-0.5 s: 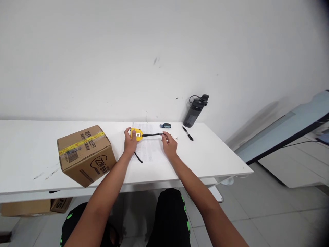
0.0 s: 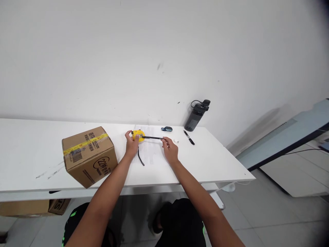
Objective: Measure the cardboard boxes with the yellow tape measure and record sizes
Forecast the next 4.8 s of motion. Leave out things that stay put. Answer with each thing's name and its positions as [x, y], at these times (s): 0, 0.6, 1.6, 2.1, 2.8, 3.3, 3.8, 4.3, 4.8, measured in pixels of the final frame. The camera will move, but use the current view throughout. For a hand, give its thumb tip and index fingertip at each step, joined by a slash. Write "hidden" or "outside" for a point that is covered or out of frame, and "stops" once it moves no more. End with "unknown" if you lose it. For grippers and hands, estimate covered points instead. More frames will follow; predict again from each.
thin black pen: [154, 138] [154, 137] [155, 138] [155, 138] [155, 138] [155, 138] [155, 138] [155, 138] [159, 146]
left hand: [138, 135]/[132, 132] [142, 137]/[134, 134] stops

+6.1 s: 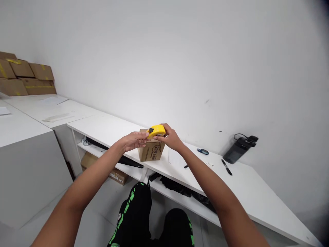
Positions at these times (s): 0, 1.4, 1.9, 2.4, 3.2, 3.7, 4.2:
yellow tape measure: [156, 130] [168, 131] [166, 126] [151, 127] [174, 139] [174, 140] [152, 131]
left hand: [150, 134]/[149, 137] [146, 131]/[140, 128] [145, 131]/[141, 136] [151, 135]/[143, 129] [151, 135]/[147, 131] stops
right hand: [153, 137]/[156, 128] [169, 133]/[169, 126] [164, 128]/[164, 122] [149, 127]/[150, 121] [173, 141]/[171, 134] [173, 142]/[171, 135] [152, 133]/[151, 125]

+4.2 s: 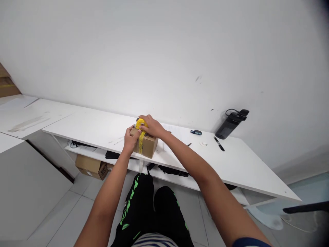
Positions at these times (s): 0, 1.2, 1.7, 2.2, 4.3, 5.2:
yellow tape measure: [141, 124] [148, 121] [130, 124] [155, 128] [194, 176] [177, 127]
thin black pen: [189, 145] [189, 145] [189, 145] [189, 145] [189, 145] [188, 137]
small cardboard box with yellow tape: [145, 142] [141, 137] [142, 141] [143, 139] [144, 122] [144, 122]
left hand: [140, 130]/[134, 126] [132, 132]/[132, 128] [129, 132]/[125, 125] [128, 132]/[129, 126] [148, 130]/[155, 122] [172, 121]/[172, 129]
right hand: [141, 127]/[138, 118] [147, 118]/[150, 115] [130, 126]/[126, 120] [155, 129]/[151, 124] [190, 177]/[201, 170] [195, 138]/[192, 137]

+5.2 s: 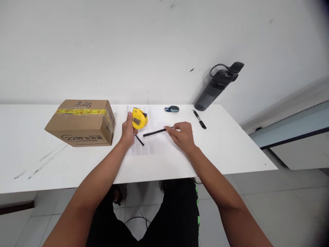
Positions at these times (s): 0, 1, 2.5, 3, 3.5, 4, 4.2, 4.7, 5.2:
thin black pen: [158, 131] [173, 139] [171, 131] stops
right hand: [168, 131]/[165, 129] [154, 138]/[157, 145] [155, 137]/[157, 139] [154, 137]/[158, 141] stops

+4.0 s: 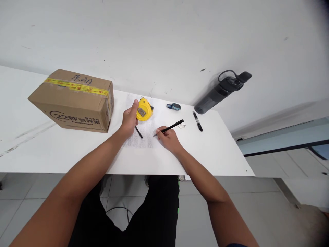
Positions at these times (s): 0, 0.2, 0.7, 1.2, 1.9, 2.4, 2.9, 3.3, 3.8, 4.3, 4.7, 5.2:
yellow tape measure: [144, 110] [144, 110] [144, 110] [144, 110] [143, 110] [144, 110] [143, 110] [144, 110] [138, 106] stops
thin black pen: [169, 128] [170, 128] [170, 127] [169, 128] [169, 127] [173, 128] [164, 134] [155, 121] [153, 119] [153, 120] stops
left hand: [137, 99]/[136, 113] [137, 99]/[136, 113] [137, 99]/[137, 113] [137, 99]/[137, 113] [137, 100]/[137, 113] [137, 99]/[136, 113] [137, 100]/[136, 114] [137, 100]/[136, 114] [129, 96]/[132, 110] stops
right hand: [156, 131]/[157, 136] [156, 131]/[157, 136] [157, 131]/[157, 136] [156, 131]/[157, 136] [157, 131]/[157, 136] [159, 128]/[158, 131] [158, 128]/[158, 122] [162, 125]/[162, 118] [164, 123]/[163, 117] [164, 123]/[163, 117] [163, 124]/[162, 118] [161, 126]/[159, 121]

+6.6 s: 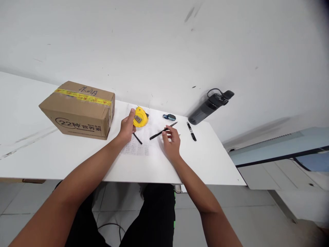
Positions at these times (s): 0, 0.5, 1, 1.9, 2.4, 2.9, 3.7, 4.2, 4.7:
yellow tape measure: [140, 117] [140, 118] [140, 118] [140, 117] [141, 117] [141, 125] [155, 142] [158, 146] [155, 150]
thin black pen: [163, 131] [165, 132] [165, 132] [168, 132] [171, 141] [159, 137] [165, 145] stops
left hand: [134, 109]/[134, 120] [133, 108]/[134, 120] [133, 108]/[135, 120] [132, 108]/[134, 119] [132, 108]/[135, 120] [137, 115]/[136, 126] unknown
right hand: [164, 132]/[164, 126] [164, 134]/[164, 131] [162, 135]/[175, 125] [169, 131]/[171, 128] [168, 131]/[169, 125] [162, 133]/[163, 128] [149, 147]/[157, 145] [152, 149]/[159, 145] [148, 153]/[157, 150]

